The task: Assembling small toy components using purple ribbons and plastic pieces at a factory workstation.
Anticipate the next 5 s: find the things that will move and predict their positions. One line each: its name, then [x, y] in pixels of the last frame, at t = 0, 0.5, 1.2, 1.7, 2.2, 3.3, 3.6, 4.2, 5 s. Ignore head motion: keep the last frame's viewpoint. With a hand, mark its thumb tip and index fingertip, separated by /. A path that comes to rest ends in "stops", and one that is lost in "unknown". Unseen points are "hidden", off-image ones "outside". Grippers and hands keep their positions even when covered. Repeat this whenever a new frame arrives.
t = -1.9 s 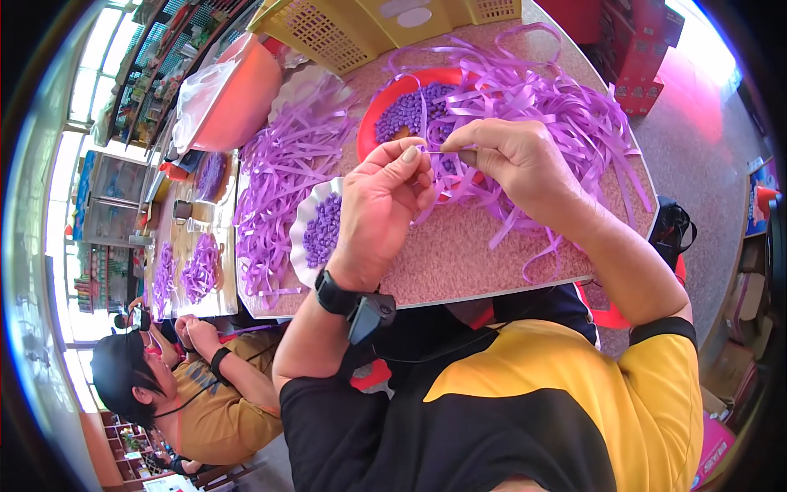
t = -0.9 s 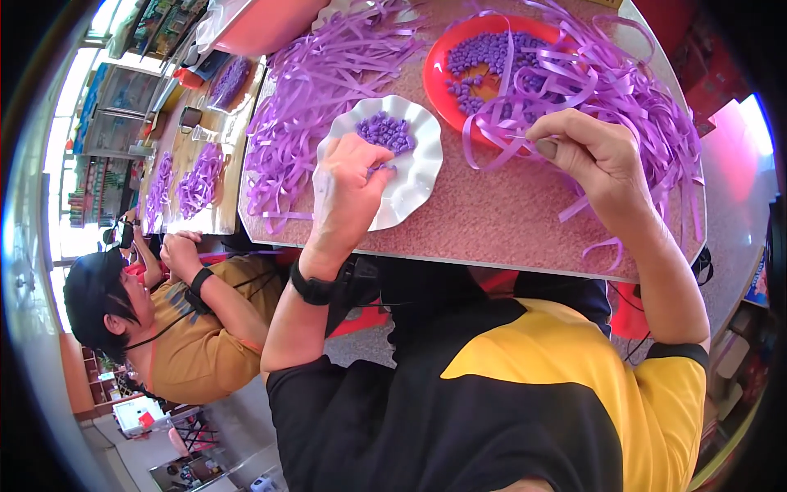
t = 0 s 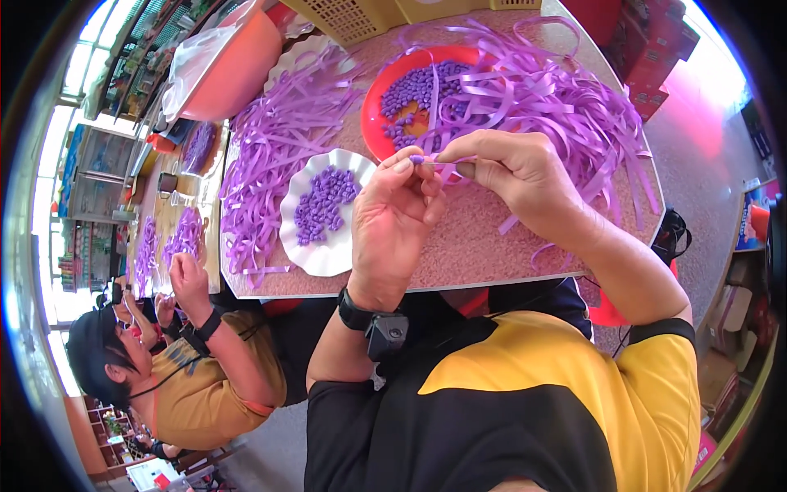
thin metal needle: [437, 161] [439, 161] [460, 92] [488, 59] [459, 105] [447, 132] [446, 136] [450, 141] [451, 154]
purple satin ribbon: hidden hidden [562, 243] [516, 235] [510, 187] [462, 167] stops
left hand: [398, 163]/[414, 150] [402, 168]/[416, 158] [531, 283]/[546, 268] [472, 226]/[477, 220] [488, 217]/[481, 220] [420, 142]/[431, 137] [419, 144]/[431, 140] [423, 152]/[436, 141] [437, 159]/[438, 153]
right hand: [474, 163]/[450, 156] [474, 165]/[452, 155] [483, 108]/[478, 98] [509, 70]/[499, 81] [486, 113]/[474, 114] [477, 126]/[458, 118] [474, 132]/[458, 124] [481, 134]/[464, 126] [483, 148]/[483, 141]

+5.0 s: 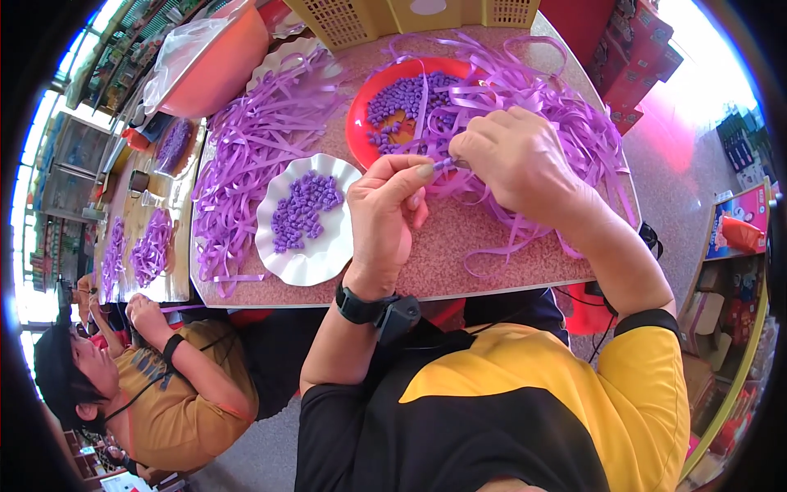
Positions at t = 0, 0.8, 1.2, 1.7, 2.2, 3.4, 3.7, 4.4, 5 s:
thin metal needle: [440, 165] [423, 157] [375, 208] [441, 143] [493, 97] [481, 104] [484, 107] [471, 108] [448, 166]
purple satin ribbon: [453, 182] [488, 101] [491, 147] [419, 42] [368, 77] [237, 77] [281, 81] hidden hidden
left hand: [426, 168]/[426, 163] [422, 157]/[423, 162] [359, 121]/[377, 126] [254, 10]/[262, 14] [344, 103]/[344, 92] [173, 75]/[172, 82] [326, 119]/[332, 104] [384, 115]/[386, 112] [297, 304]/[301, 298]
right hand: [473, 159]/[473, 153] [580, 69]/[577, 62] [580, 131]/[565, 126] [565, 81]/[554, 81] [515, 106]/[504, 101] [506, 112]/[499, 107] [510, 114]/[505, 110] [504, 116]/[496, 112] [475, 161]/[471, 157]

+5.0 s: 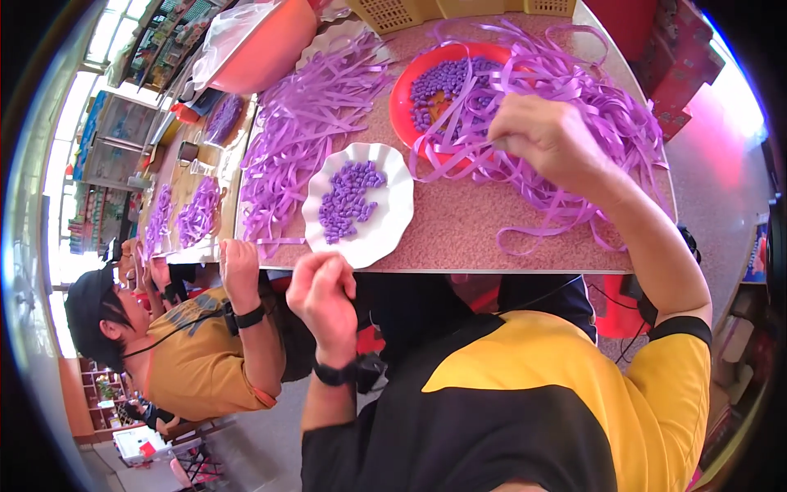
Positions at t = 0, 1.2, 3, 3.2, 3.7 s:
thin metal needle: [482, 143] [452, 148] [454, 167] stops
left hand: [332, 262]/[336, 257] [417, 156]/[419, 144] [353, 175]/[354, 170] [352, 173]/[353, 168] [394, 160]/[400, 153]
right hand: [508, 140]/[504, 135] [501, 142]/[478, 134] [488, 167]/[481, 160] [489, 167]/[483, 159] [492, 164]/[475, 156]

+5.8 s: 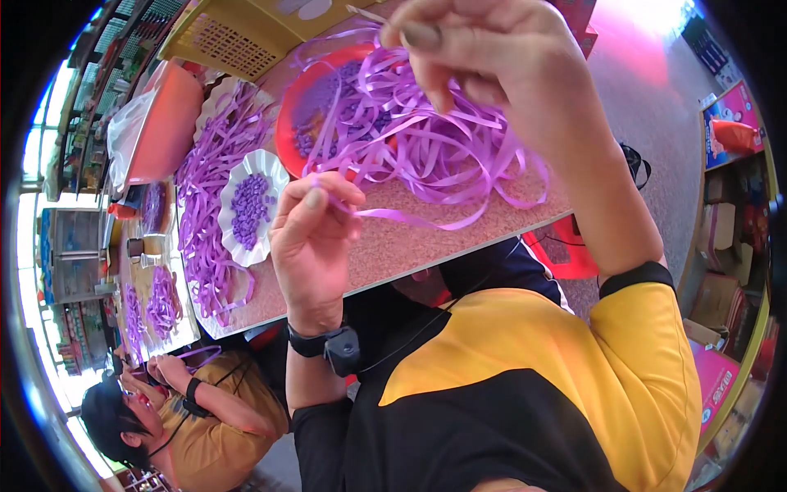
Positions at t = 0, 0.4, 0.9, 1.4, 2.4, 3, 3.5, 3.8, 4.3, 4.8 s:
thin metal needle: [366, 15] [362, 19] [359, 23] [356, 26] hidden hidden [314, 190] [316, 179] [321, 176] [328, 183]
purple satin ribbon: [400, 218] [361, 276] [397, 287] [352, 259] [301, 228] [329, 265] [353, 245] [363, 241] [380, 237] [387, 244]
left hand: [328, 194]/[337, 187] [261, 226]/[264, 217] [317, 226]/[330, 220] [311, 292]/[327, 293] [229, 304]/[250, 302] [241, 274]/[239, 244] [292, 221]/[306, 205] [301, 204]/[306, 189] [307, 192]/[321, 182] [313, 200]/[324, 191]
right hand: [409, 44]/[393, 44] [386, 243]/[384, 241] [340, 187]/[337, 187] [382, 18]/[373, 23] [411, 102]/[413, 102] [435, 131]/[417, 129] [345, 172]/[319, 173] [346, 160]/[327, 158] [346, 157]/[332, 153] [351, 165]/[333, 165]

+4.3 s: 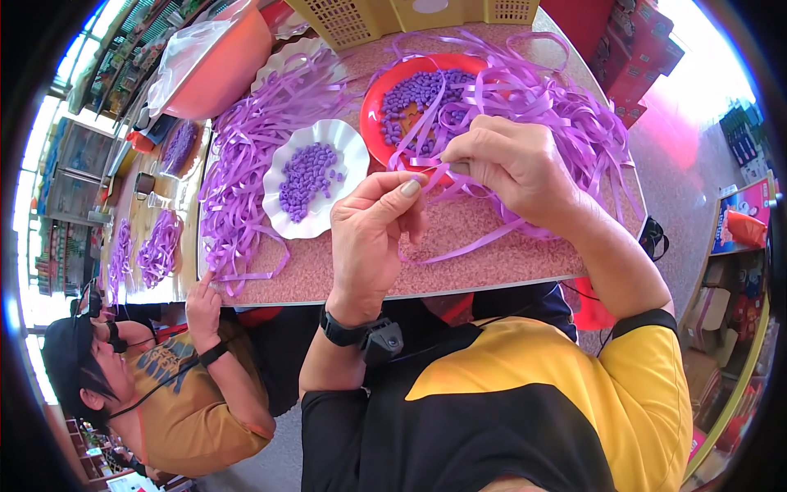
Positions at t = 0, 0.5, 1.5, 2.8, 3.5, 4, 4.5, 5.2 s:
thin metal needle: [434, 170] [438, 179] [429, 183] [431, 183] [502, 94] [550, 36] [514, 57] [450, 127]
purple satin ribbon: [470, 247] [474, 256] [473, 263] [481, 258] [389, 149] hidden hidden hidden
left hand: [409, 180]/[423, 175] [412, 190]/[423, 185] [403, 194]/[401, 193] [415, 198]/[416, 194] [296, 124]/[305, 117] [352, 108]/[353, 101] [397, 112]/[395, 112] [426, 129]/[432, 125]
right hand: [465, 161]/[455, 152] [464, 170]/[452, 164] [477, 168]/[468, 157] [488, 155]/[479, 151] [626, 50]/[610, 43] [564, 56]/[551, 52] [536, 80]/[525, 72] [483, 132]/[467, 121]

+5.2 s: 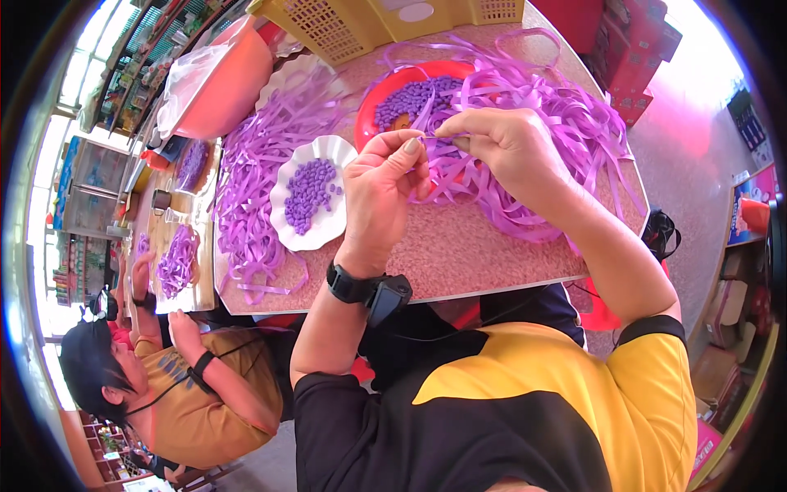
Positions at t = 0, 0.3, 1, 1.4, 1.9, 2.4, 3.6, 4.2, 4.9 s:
thin metal needle: [437, 137] [442, 147] [450, 145] [438, 144] [429, 154] [426, 157] [428, 160] [421, 187] [427, 172]
small purple bead: hidden hidden hidden hidden hidden hidden [340, 193] [405, 193] [409, 181]
left hand: [411, 141]/[418, 136] [419, 146]/[423, 143] [436, 158]/[437, 155] [340, 190]/[336, 182] [337, 194]/[336, 189] [346, 179]/[346, 172] [335, 196]/[336, 192] [403, 200]/[400, 193] [405, 187]/[403, 177]
right hand: [469, 139]/[452, 128] [470, 147]/[452, 140] [461, 153]/[450, 148] [468, 142]/[457, 137] [458, 151]/[456, 145] [457, 154]/[454, 151] [458, 156]/[453, 150] [456, 181]/[433, 176] [454, 171]/[434, 155]

